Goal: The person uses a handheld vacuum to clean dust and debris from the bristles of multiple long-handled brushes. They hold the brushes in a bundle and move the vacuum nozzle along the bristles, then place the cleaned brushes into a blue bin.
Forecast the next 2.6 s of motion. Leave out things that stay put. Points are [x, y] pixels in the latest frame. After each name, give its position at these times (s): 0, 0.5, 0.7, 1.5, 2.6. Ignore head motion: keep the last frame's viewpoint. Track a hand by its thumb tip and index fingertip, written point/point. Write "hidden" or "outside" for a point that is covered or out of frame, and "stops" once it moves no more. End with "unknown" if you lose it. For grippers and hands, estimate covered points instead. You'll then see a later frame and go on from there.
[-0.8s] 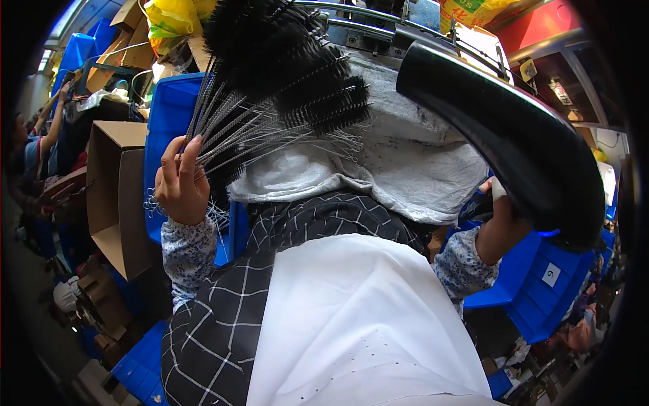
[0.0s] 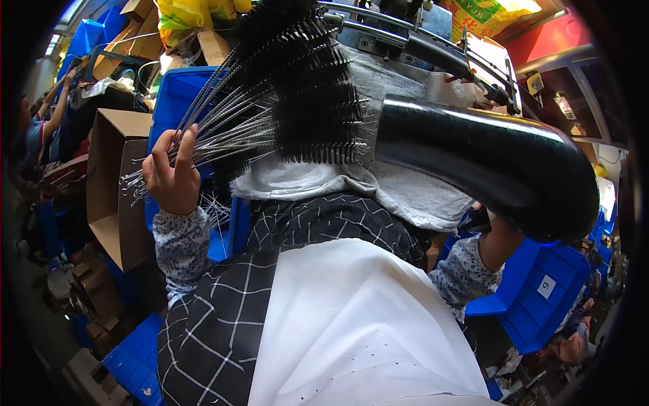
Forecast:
bundle of black wire-handled brushes: [259, 107] [208, 72] [144, 109] [162, 108] [184, 113]
black handheld vacuum: [502, 162] [532, 141] [511, 125] [511, 107] [529, 103]
left hand: [178, 145]/[188, 127] [206, 174]/[196, 144] [173, 178]/[177, 171] [202, 187]/[198, 138] [191, 218]/[206, 168]
right hand: [496, 188]/[524, 175] [509, 173]/[506, 166] [500, 165]/[494, 157] [490, 169]/[493, 157] [508, 160]/[512, 150]

